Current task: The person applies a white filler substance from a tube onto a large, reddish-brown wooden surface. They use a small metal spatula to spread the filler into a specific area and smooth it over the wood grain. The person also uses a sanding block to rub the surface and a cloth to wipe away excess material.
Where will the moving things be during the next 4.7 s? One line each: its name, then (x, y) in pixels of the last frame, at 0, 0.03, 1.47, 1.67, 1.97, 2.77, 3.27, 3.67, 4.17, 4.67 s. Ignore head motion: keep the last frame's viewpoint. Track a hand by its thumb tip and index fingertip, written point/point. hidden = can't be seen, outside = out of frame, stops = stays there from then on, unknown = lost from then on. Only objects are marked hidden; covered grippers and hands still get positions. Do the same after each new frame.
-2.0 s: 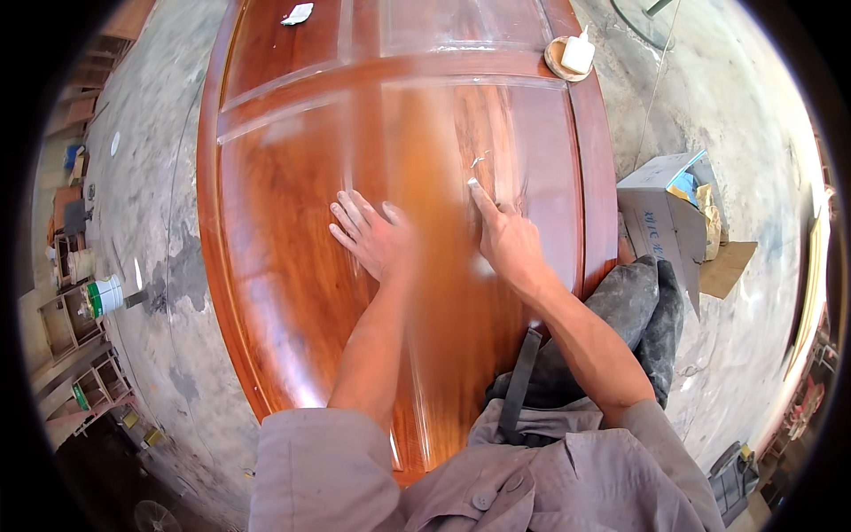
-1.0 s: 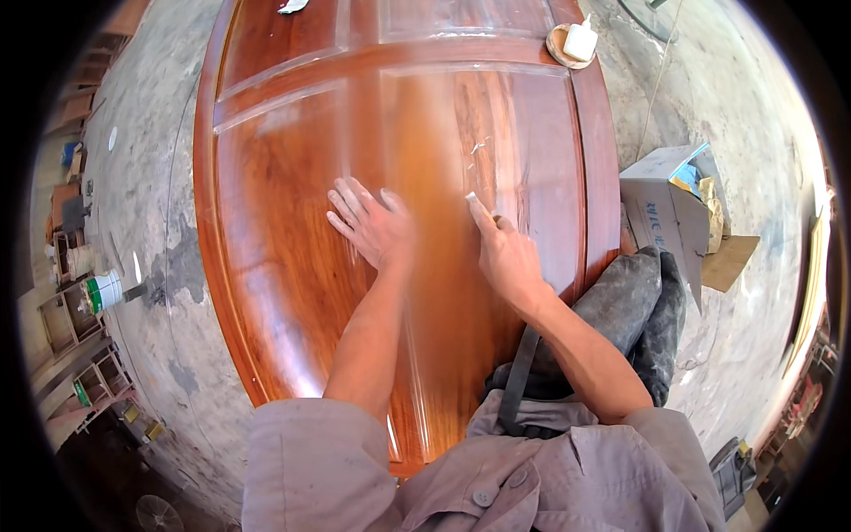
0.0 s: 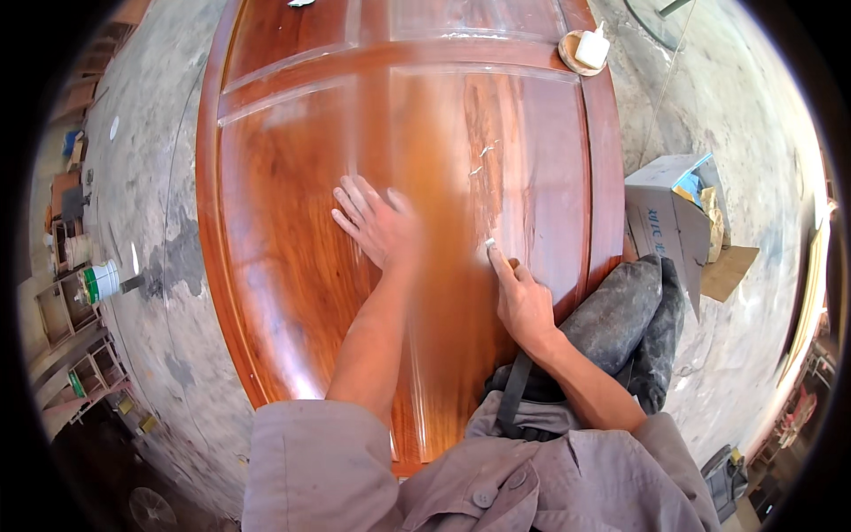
small metal spatula: (492, 249) (492, 250) (475, 210) (481, 235) (478, 218) (478, 226) (488, 203) (486, 170) (489, 173) (488, 160)
right hand: (504, 274)/(493, 238) (504, 274)/(493, 238) (497, 258)/(482, 217) (500, 266)/(484, 227) (496, 247)/(480, 208) (496, 254)/(480, 217) (502, 246)/(491, 208) (501, 210)/(489, 171) (500, 210)/(492, 170) (504, 191)/(490, 154)

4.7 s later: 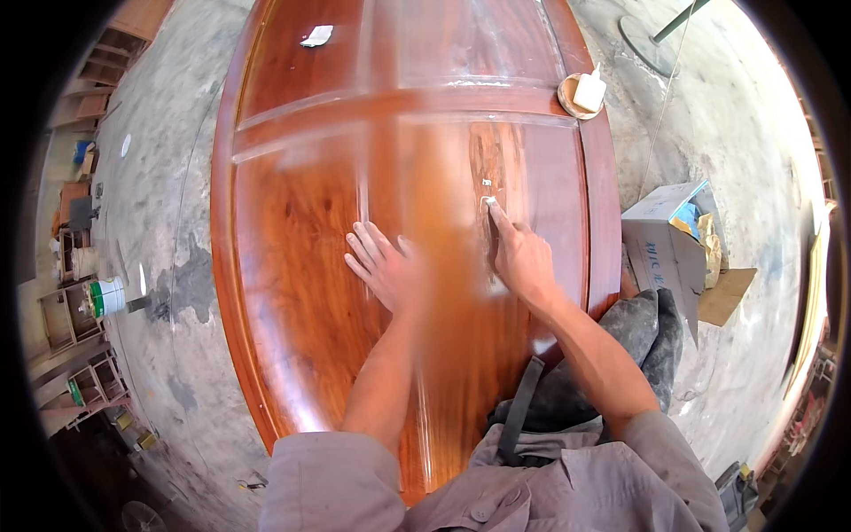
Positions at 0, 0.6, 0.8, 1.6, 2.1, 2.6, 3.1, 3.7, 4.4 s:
small metal spatula: (492, 207) (498, 213) (495, 180) (506, 224) (504, 189) (504, 201) (507, 178) (502, 195) (492, 192)
right hand: (508, 237)/(494, 202) (515, 245)/(502, 209) (513, 213)/(500, 179) (521, 247)/(508, 214) (520, 228)/(507, 195) (521, 225)/(507, 196) (522, 214)/(508, 181) (517, 219)/(504, 191) (508, 217)/(497, 187)

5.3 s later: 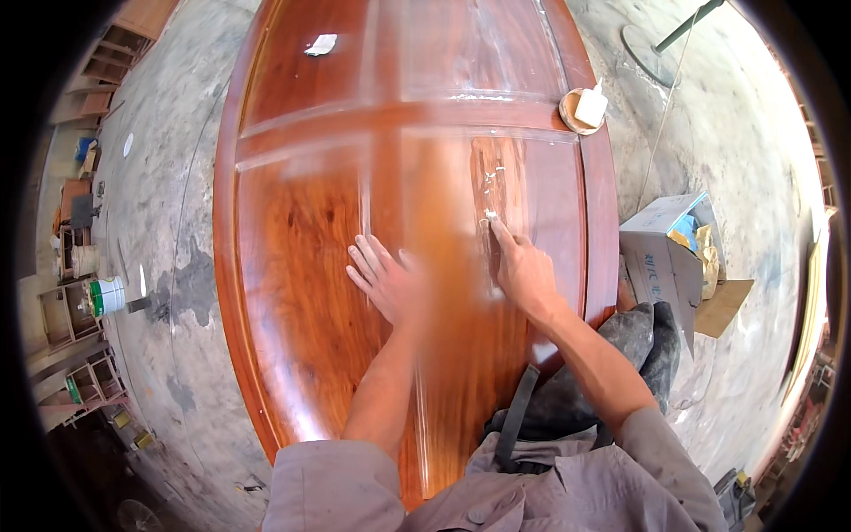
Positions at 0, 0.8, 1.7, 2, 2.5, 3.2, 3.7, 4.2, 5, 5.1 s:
small metal spatula: (493, 222) (486, 209) (484, 226) (485, 231) (479, 205) (483, 221) (481, 201) (482, 214) (485, 195) (489, 219)
right hand: (504, 249)/(494, 214) (501, 247)/(489, 208) (496, 256)/(487, 220) (495, 262)/(487, 224) (491, 240)/(484, 208) (491, 245)/(485, 216) (487, 231)/(481, 201) (486, 235)/(483, 209) (503, 233)/(490, 200) (505, 243)/(492, 210)

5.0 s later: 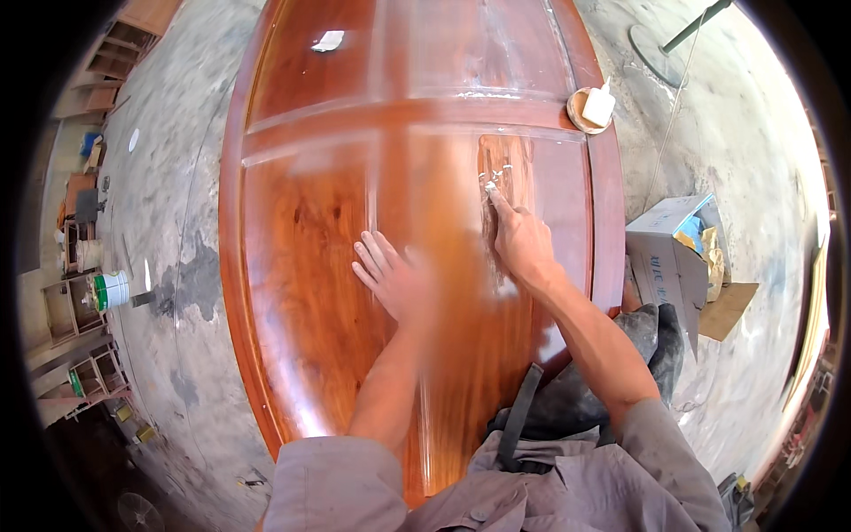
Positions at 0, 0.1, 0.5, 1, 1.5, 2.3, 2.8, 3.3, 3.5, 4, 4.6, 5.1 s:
small metal spatula: (491, 193) (495, 217) (494, 212) (496, 180) (492, 189) (494, 165) (488, 185) (488, 169) (485, 181) (483, 196) (483, 193) (482, 175)
right hand: (509, 231)/(496, 199) (510, 242)/(498, 208) (508, 236)/(495, 203) (514, 215)/(499, 185) (510, 214)/(495, 182) (509, 199)/(496, 169) (504, 209)/(489, 178) (504, 203)/(490, 172) (498, 211)/(488, 181) (497, 219)/(487, 190) (500, 220)/(487, 190) (498, 210)/(485, 178)

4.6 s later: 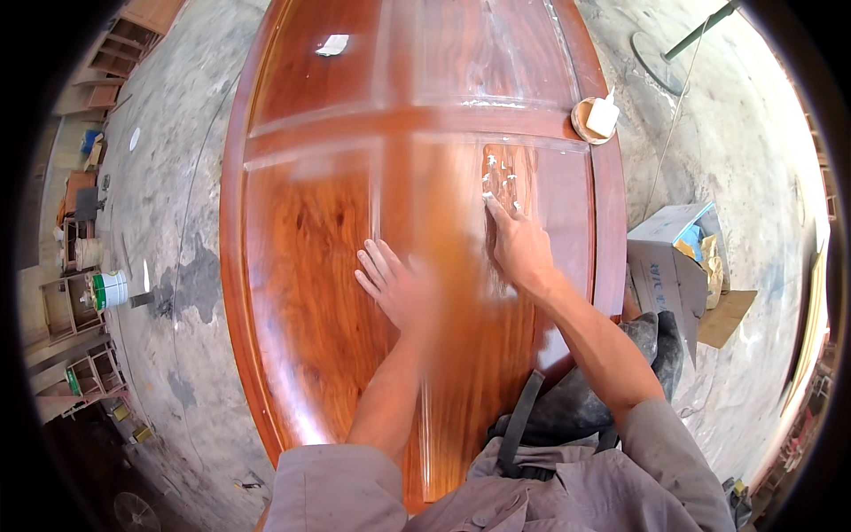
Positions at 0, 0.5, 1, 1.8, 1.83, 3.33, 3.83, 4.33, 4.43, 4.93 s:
small metal spatula: (489, 202) (489, 184) (488, 209) (489, 179) (488, 182) (496, 182) (501, 227) (499, 226) (504, 241) (497, 260)
right hand: (505, 229)/(493, 199) (503, 219)/(491, 187) (501, 232)/(491, 203) (504, 215)/(492, 185) (505, 217)/(493, 187) (505, 222)/(499, 185) (517, 259)/(503, 223) (517, 263)/(504, 227) (519, 269)/(505, 234) (514, 291)/(499, 255)

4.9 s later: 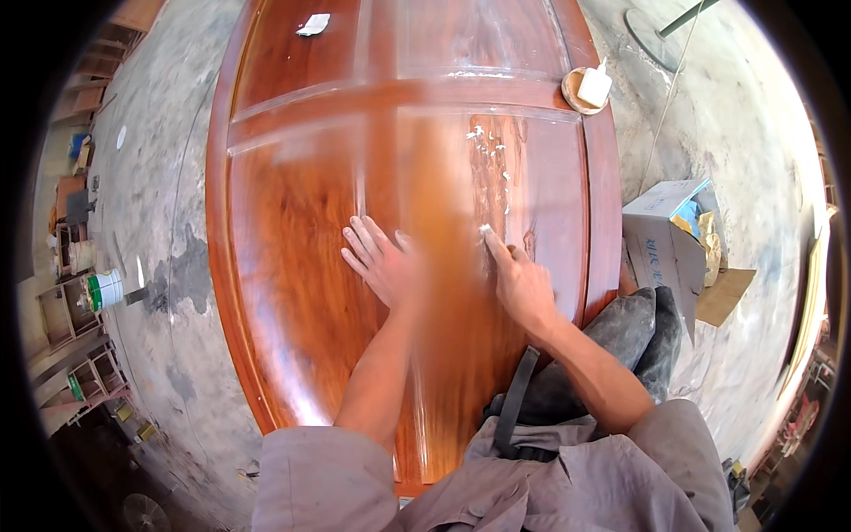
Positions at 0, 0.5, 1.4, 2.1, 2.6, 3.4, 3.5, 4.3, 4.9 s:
small metal spatula: (487, 234) (488, 233) (482, 229) (485, 238) (481, 180) (495, 222) (497, 256) (501, 206) (507, 192)
right hand: (505, 265)/(489, 228) (508, 269)/(492, 232) (499, 263)/(485, 227) (499, 263)/(488, 228) (499, 217)/(486, 181) (509, 253)/(499, 218) (511, 281)/(501, 248) (513, 244)/(507, 211) (520, 229)/(509, 193)

